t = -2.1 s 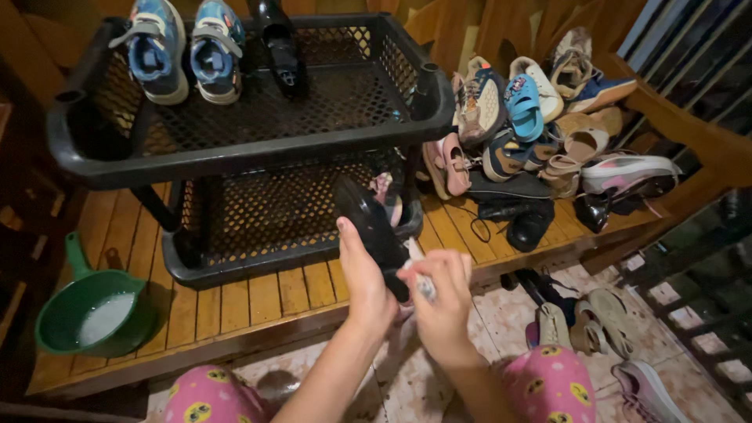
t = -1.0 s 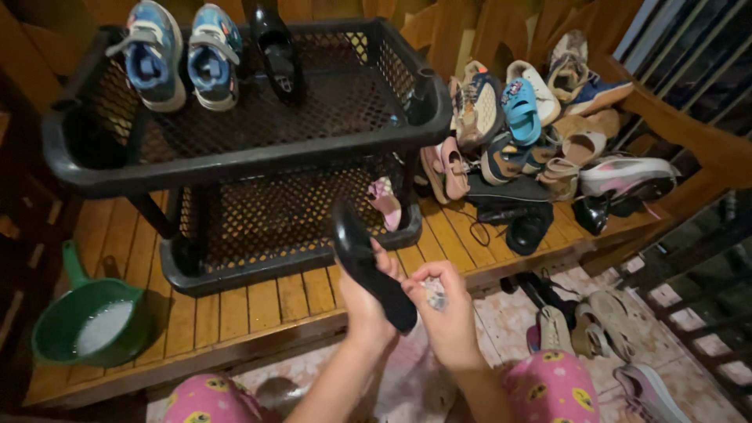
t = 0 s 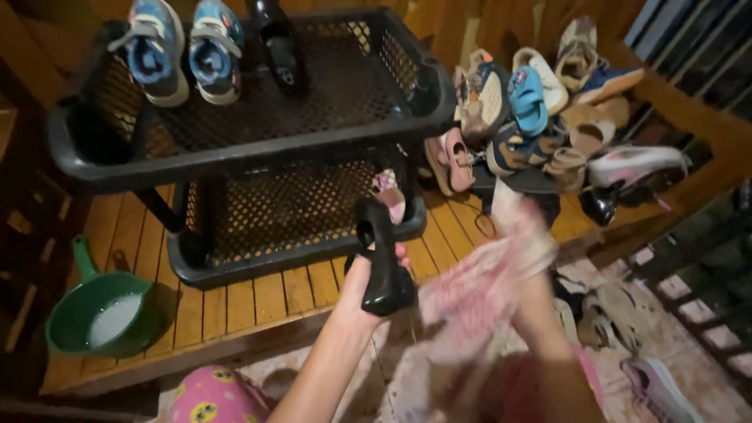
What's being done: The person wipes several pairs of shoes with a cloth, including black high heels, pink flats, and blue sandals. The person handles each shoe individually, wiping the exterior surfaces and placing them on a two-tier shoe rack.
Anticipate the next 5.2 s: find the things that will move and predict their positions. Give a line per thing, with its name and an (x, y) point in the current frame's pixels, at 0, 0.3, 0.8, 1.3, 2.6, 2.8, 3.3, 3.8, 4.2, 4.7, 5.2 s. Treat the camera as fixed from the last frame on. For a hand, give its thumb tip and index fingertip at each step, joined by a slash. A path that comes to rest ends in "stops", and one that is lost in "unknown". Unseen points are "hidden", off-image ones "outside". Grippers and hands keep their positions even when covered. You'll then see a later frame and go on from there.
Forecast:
black strapped dress shoe: (382, 261) (381, 252) (408, 297) (407, 299) (437, 298) (437, 299) (428, 313) (437, 310) (434, 329) (406, 258) (433, 260)
pink and white cloth: (482, 288) (449, 297) (419, 235) (439, 261) (484, 252) (482, 250) (453, 270) (487, 248) (452, 309) (466, 288) (429, 345)
left hand: (380, 241)/(392, 247) (381, 234)/(387, 239) (408, 251)/(413, 234) (422, 250)/(431, 275) (436, 271)/(427, 243) (435, 270)/(426, 244) (431, 271)/(425, 243) (427, 265)/(439, 248) (420, 251)/(442, 251) (389, 228)/(395, 209) (436, 251)/(415, 213)
right hand: (544, 244)/(536, 223) (443, 315)/(453, 287) (405, 239)/(413, 224) (432, 245)/(427, 229) (471, 248)/(476, 232) (464, 245)/(470, 231) (449, 259)/(438, 237) (476, 237)/(473, 219) (433, 293)/(422, 286) (505, 262)/(472, 237) (447, 277)/(446, 273)

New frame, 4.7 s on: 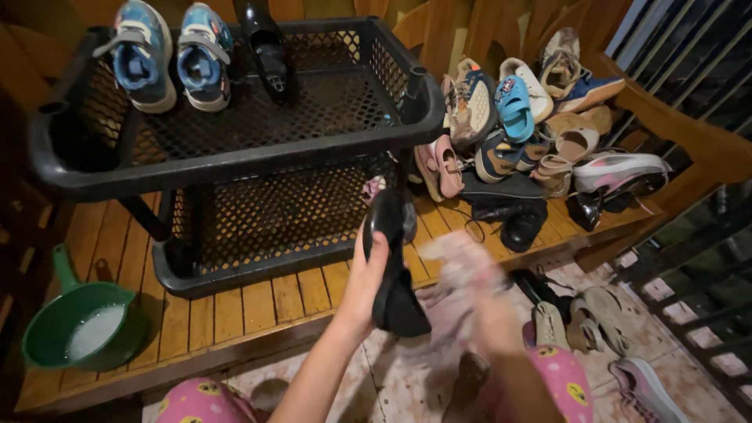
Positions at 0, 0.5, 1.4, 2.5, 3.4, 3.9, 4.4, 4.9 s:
black strapped dress shoe: (394, 264) (419, 266) (403, 281) (382, 255) (418, 315) (405, 261) (407, 256) (411, 250)
pink and white cloth: (452, 294) (416, 351) (426, 342) (454, 319) (458, 318) (413, 336) (406, 331) (408, 316)
left hand: (376, 235)/(382, 215) (423, 257)/(401, 219) (413, 258)/(396, 245) (394, 251)/(368, 228) (416, 300)/(404, 265) (409, 276)/(386, 253) (410, 273)/(406, 241) (389, 250)/(420, 246)
right hand: (490, 267)/(458, 243) (434, 282)/(433, 278) (449, 293)/(452, 283) (514, 283)/(512, 242) (477, 308)/(450, 296) (417, 326)/(407, 311) (428, 285)/(431, 276) (382, 347)/(405, 257)

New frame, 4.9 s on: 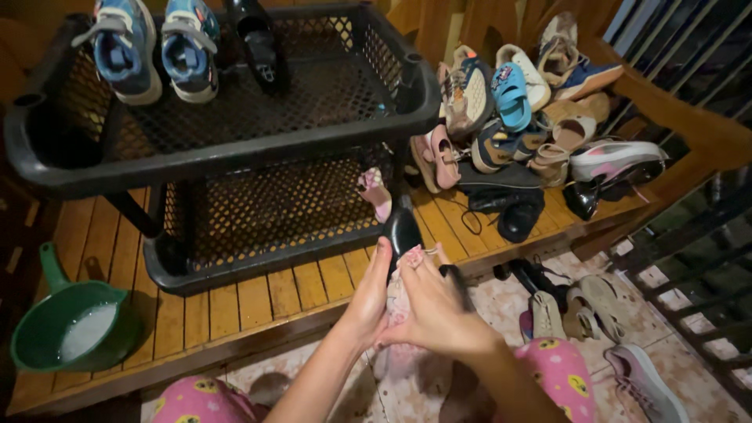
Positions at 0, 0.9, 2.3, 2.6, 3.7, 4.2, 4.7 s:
black strapped dress shoe: (404, 241) (382, 242) (389, 249) (390, 257) (395, 281) (379, 286) (382, 280)
pink and white cloth: (402, 308) (390, 345) (395, 330) (394, 326) (398, 360) (392, 363) (406, 298)
left hand: (382, 241)/(414, 236) (365, 221)/(399, 246) (393, 244)/(389, 214) (396, 256)/(390, 217) (401, 249)/(399, 210) (389, 224)/(397, 203) (374, 208)/(391, 200)
right hand: (376, 339)/(398, 248) (357, 340)/(382, 265) (360, 342)/(391, 251) (366, 348)/(393, 266) (386, 356)/(381, 323) (403, 358)/(377, 344) (409, 348)/(398, 318)

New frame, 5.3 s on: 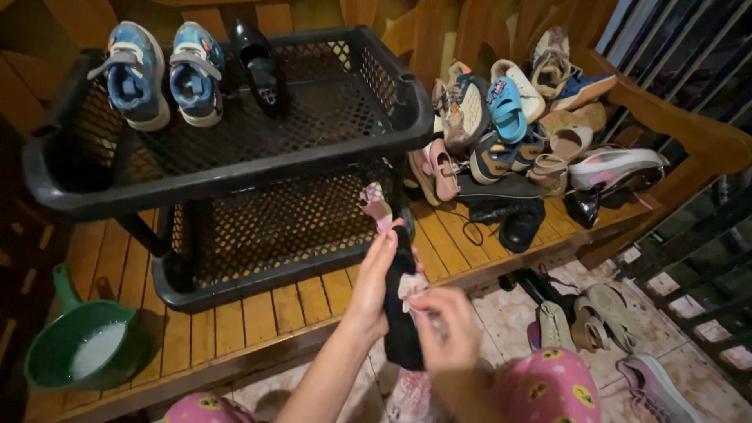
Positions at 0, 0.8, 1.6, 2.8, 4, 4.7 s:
black strapped dress shoe: (402, 300) (384, 295) (393, 305) (397, 297) (386, 279) (396, 262)
pink and white cloth: (412, 300) (392, 369) (403, 306) (409, 356) (471, 324) (393, 316)
left hand: (390, 238)/(402, 222) (386, 230)/(404, 220) (384, 245)/(390, 224) (375, 226)/(408, 214) (349, 212)/(380, 212) (373, 240)/(390, 244)
right hand: (421, 318)/(422, 303) (410, 376)/(388, 334) (415, 314)/(398, 288) (428, 324)/(395, 295) (507, 304)/(497, 297) (412, 322)/(405, 314)

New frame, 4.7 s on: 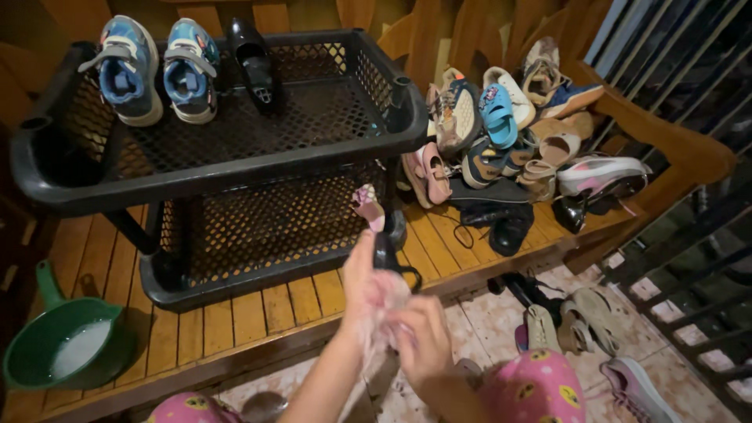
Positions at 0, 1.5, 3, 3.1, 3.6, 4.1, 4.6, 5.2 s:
black strapped dress shoe: (389, 261) (434, 308) (379, 265) (392, 280) (401, 308) (420, 332) (408, 325) (396, 295)
pink and white cloth: (385, 315) (454, 305) (421, 332) (420, 327) (427, 314) (456, 252) (474, 275) (424, 278)
left hand: (366, 238)/(383, 242) (420, 272)/(419, 282) (348, 247)/(363, 245) (365, 244)/(379, 254) (387, 261)/(389, 289) (412, 280)/(408, 273) (381, 300)/(422, 323) (373, 262)/(390, 247)
right hand: (404, 321)/(397, 313) (436, 258)/(439, 251) (434, 286)/(438, 278) (437, 279)/(439, 269) (441, 279)/(439, 258) (452, 258)/(455, 243) (497, 223)/(497, 209) (433, 289)/(442, 271)

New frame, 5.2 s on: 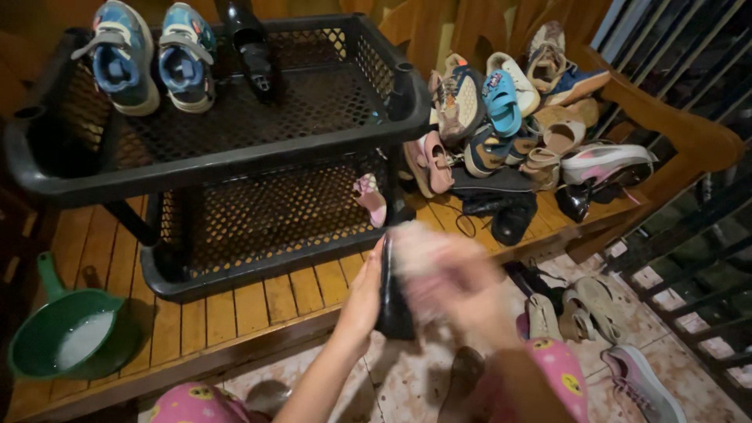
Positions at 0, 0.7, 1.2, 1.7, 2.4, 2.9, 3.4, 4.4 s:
black strapped dress shoe: (395, 288) (393, 280) (390, 289) (382, 272) (394, 253) (387, 271) (381, 283) (400, 283)
pink and white cloth: (423, 270) (447, 291) (419, 242) (443, 293) (407, 322) (409, 303) (392, 312) (432, 311)
left hand: (372, 255)/(389, 240) (358, 258)/(398, 263) (371, 267)/(402, 282) (340, 251)/(399, 274) (380, 257)/(399, 256) (398, 259)/(426, 251) (405, 266)/(437, 260) (440, 255)/(460, 232)
right hand: (432, 281)/(441, 262) (455, 242)/(459, 219) (433, 251)/(424, 248) (471, 230)/(470, 218) (418, 310)/(427, 301) (420, 314)/(419, 301) (412, 322)/(406, 312) (447, 289)/(445, 282)

